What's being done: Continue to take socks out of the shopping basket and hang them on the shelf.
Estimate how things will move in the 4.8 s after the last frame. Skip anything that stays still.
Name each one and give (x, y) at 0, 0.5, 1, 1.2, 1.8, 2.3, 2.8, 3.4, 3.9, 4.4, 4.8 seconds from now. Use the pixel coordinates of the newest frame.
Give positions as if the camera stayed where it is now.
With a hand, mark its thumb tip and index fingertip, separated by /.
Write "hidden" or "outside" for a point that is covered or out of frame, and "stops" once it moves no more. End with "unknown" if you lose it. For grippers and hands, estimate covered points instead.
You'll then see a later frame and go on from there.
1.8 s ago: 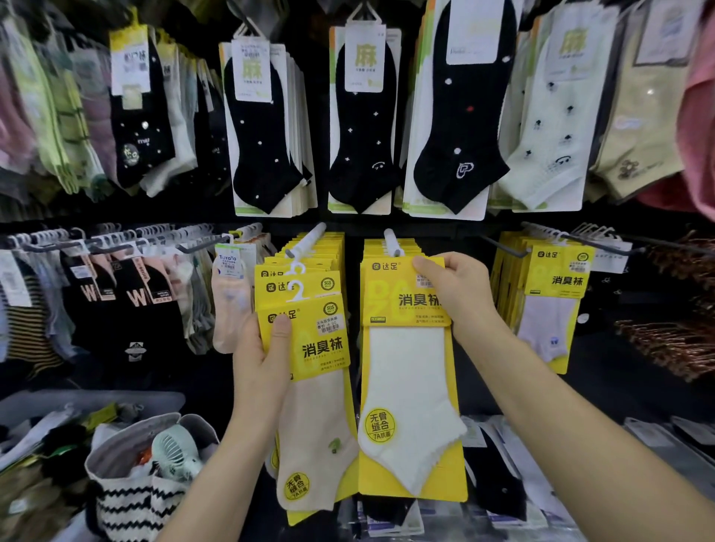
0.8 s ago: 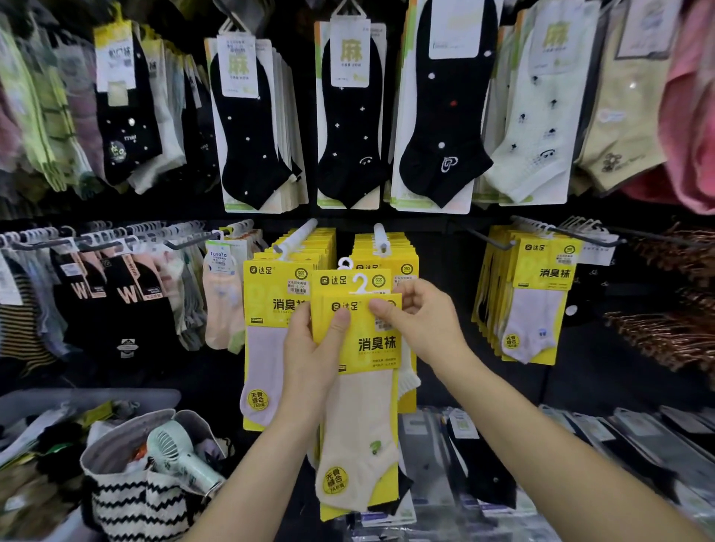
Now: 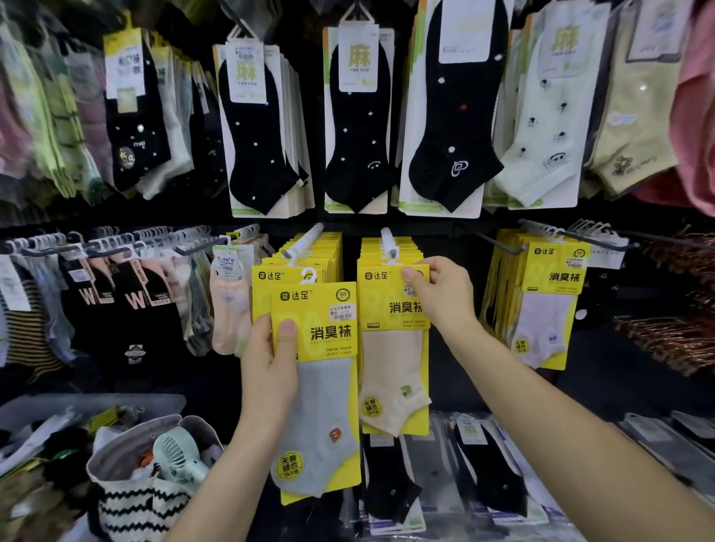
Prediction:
beige socks on yellow card: (393, 349) (421, 380) hidden hidden hidden hidden hidden hidden hidden hidden hidden
grey socks on yellow card: (315, 389) (373, 391) (381, 390) (385, 381) (394, 343) hidden hidden hidden hidden hidden hidden
lilac socks on yellow card: hidden hidden hidden hidden (309, 384) (384, 394) (394, 351) (393, 353) (392, 353) (392, 352) (391, 359)
left hand: (286, 319)/(301, 314) (357, 316)/(355, 307) (371, 329)/(361, 312) (367, 327)/(356, 310) (292, 319)/(296, 308) (379, 322)/(376, 313) (360, 308)/(355, 293) (375, 283)/(389, 271) (367, 260)/(384, 272) (342, 270)/(376, 274) (355, 244)/(368, 250)
right hand: (404, 266)/(410, 268) (398, 295)/(409, 289) (398, 292)/(399, 296) (406, 274)/(406, 282) (395, 246)/(393, 251) (398, 272)/(400, 282) (393, 253)/(396, 252) (393, 301)/(401, 276) (415, 262)/(404, 261) (404, 284)/(402, 277) (439, 247)/(426, 257)

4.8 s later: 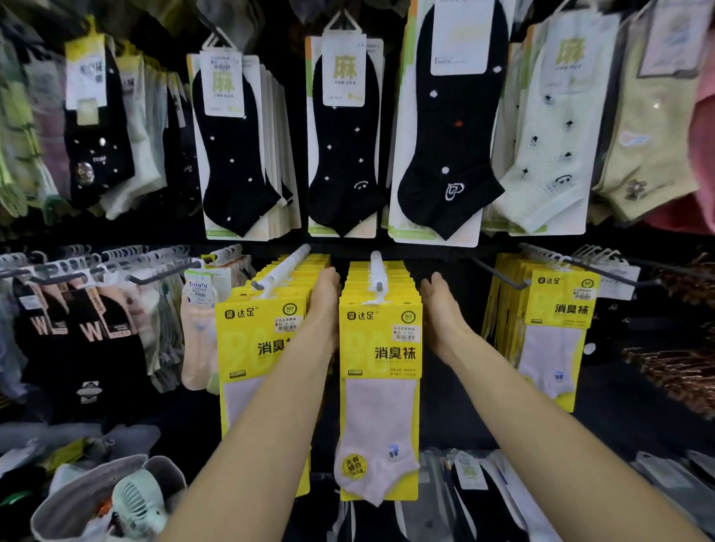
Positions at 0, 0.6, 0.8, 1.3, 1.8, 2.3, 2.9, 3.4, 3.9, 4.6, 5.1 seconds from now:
lilac socks on yellow card: (380, 399) (381, 407) (383, 402) (377, 397) (382, 458) stops
left hand: (340, 271)/(354, 279) (345, 271)/(349, 273) (339, 293)/(363, 307) (336, 324)/(378, 337) outside outside outside outside outside outside outside
right hand: (433, 275)/(419, 284) (418, 266)/(396, 278) (431, 286)/(397, 296) (416, 333)/(379, 351) outside/(459, 541) outside outside outside outside outside outside

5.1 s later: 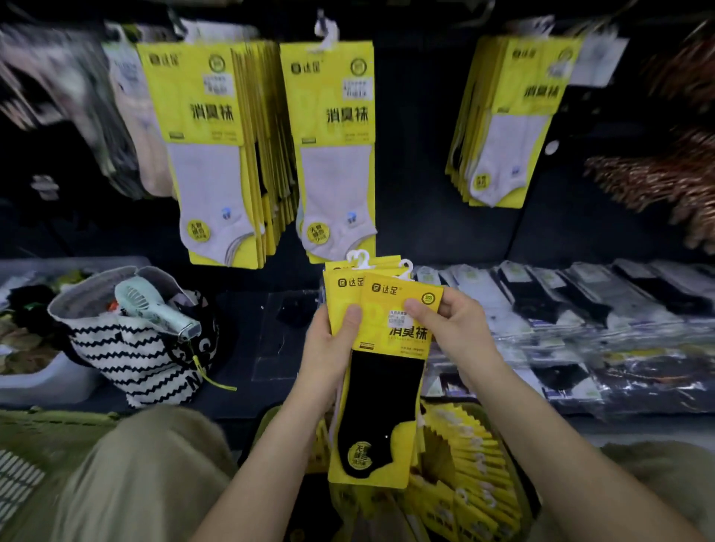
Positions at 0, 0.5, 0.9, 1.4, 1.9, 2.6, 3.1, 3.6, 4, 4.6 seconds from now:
black socks on yellow card: (382, 380) (343, 173) (336, 167) (341, 161) (333, 55) hidden hidden hidden hidden hidden
lilac socks on yellow card: hidden (257, 225) (253, 204) (241, 186) (293, 207) (331, 164) (333, 168) (335, 164) (351, 181) hidden
cream socks on yellow card: hidden hidden hidden hidden hidden (212, 178) (228, 194) (248, 210) (295, 210) (339, 172)
left hand: (355, 304)/(355, 298) (222, 151)/(225, 147) (224, 136)/(221, 130) (208, 111)/(206, 109) (261, 112)/(261, 107) (177, 90)/(156, 32) (180, 98)/(190, 81) (210, 119)/(220, 111) (270, 119)/(273, 115) (180, 111)/(207, 113)
right hand: (407, 298)/(410, 292) (362, 71)/(362, 62) (343, 71)/(345, 68) (349, 82)/(360, 87) (299, 106)/(315, 96) (339, 69)/(343, 65) (353, 62)/(356, 55) (349, 74)/(358, 78) (311, 110)/(334, 115) (350, 76)/(352, 83)

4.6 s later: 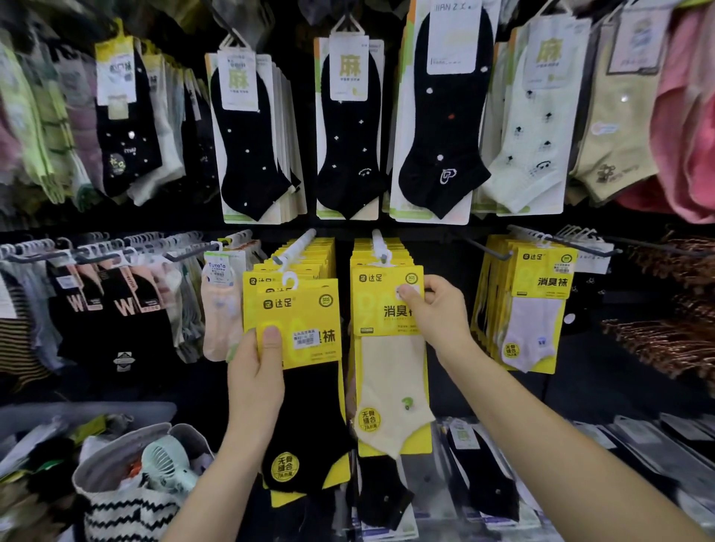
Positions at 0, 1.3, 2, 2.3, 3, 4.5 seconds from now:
black socks on yellow card: (304, 389) (384, 353) (374, 280) hidden hidden hidden
grey socks on yellow card: hidden (308, 390) (379, 392) (385, 361) (384, 360) (384, 351)
left hand: (271, 325)/(291, 326) (279, 339)/(294, 349) (368, 335)/(379, 345) (365, 302)/(372, 313) (363, 306)/(362, 291) (373, 331)/(381, 320)
right hand: (400, 284)/(402, 289) (396, 275)/(396, 280) (397, 290)/(395, 294) (386, 241)/(388, 250) (379, 247)/(382, 254) (384, 339)/(392, 309)

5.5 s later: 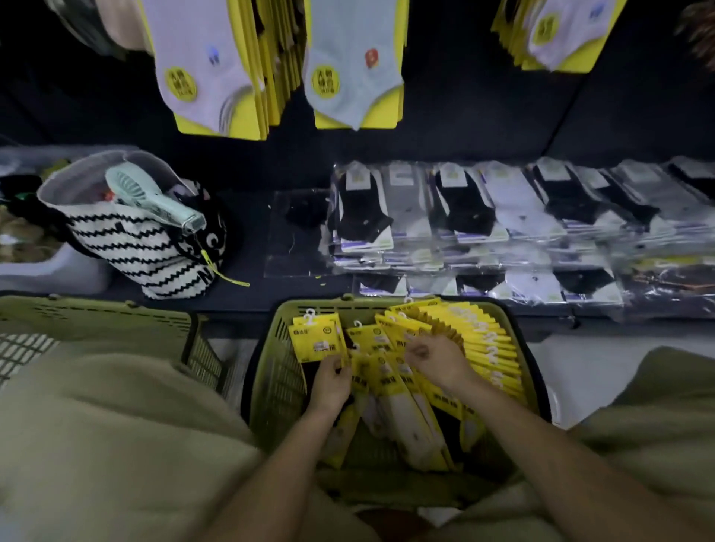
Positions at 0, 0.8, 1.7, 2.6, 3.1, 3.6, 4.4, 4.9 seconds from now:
black socks on yellow card: (321, 355) (325, 373) (281, 362) (284, 367) (279, 372) (277, 355) hidden hidden
beige socks on yellow card: hidden hidden (336, 393) (322, 399) (321, 399) (343, 369) (332, 384) (310, 394)
cream socks on yellow card: hidden hidden (381, 374) (381, 374) (381, 374) (381, 374) (394, 395) (385, 399)
left hand: (349, 365)/(349, 358) (321, 345)/(306, 338) (256, 341)/(249, 333) (258, 336)/(252, 327) (254, 337)/(248, 329) (256, 322)/(251, 312) (319, 349)/(306, 338) (295, 360)/(283, 350)
right hand: (407, 355)/(407, 356) (335, 345)/(334, 346) (340, 387)/(349, 389) (318, 373)/(321, 367) (331, 364)/(329, 369) (366, 336)/(356, 337) (397, 375)/(409, 365) (385, 378)/(395, 364)

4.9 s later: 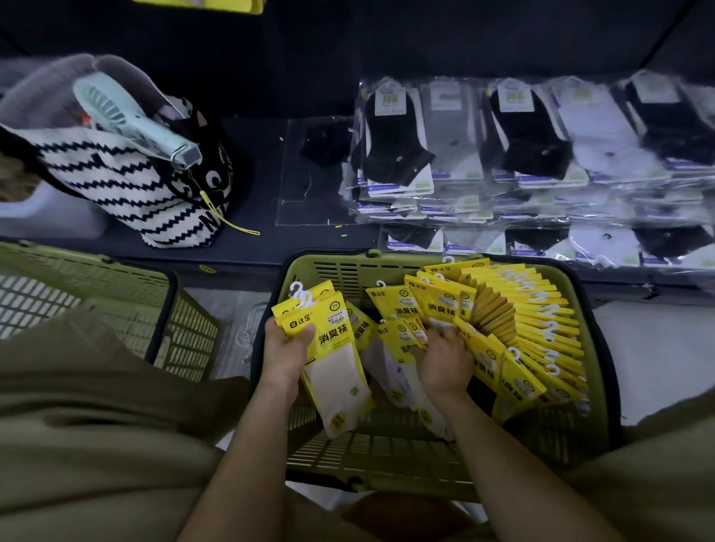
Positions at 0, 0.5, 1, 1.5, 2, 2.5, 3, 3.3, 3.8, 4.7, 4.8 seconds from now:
beige socks on yellow card: (330, 363) (352, 354) (356, 337) (365, 308) (377, 264) outside outside outside outside outside outside
cream socks on yellow card: (413, 371) (393, 361) (385, 384) (383, 358) (483, 213) outside hidden hidden outside hidden hidden
left hand: (313, 325)/(299, 312) (359, 303)/(362, 306) (383, 377)/(365, 337) (381, 331)/(360, 304) (466, 100)/(431, 58) unknown
right hand: (413, 346)/(426, 330) (407, 323)/(405, 303) (376, 380)/(403, 325) (390, 321)/(410, 295) (514, 93)/(514, 78) outside unknown

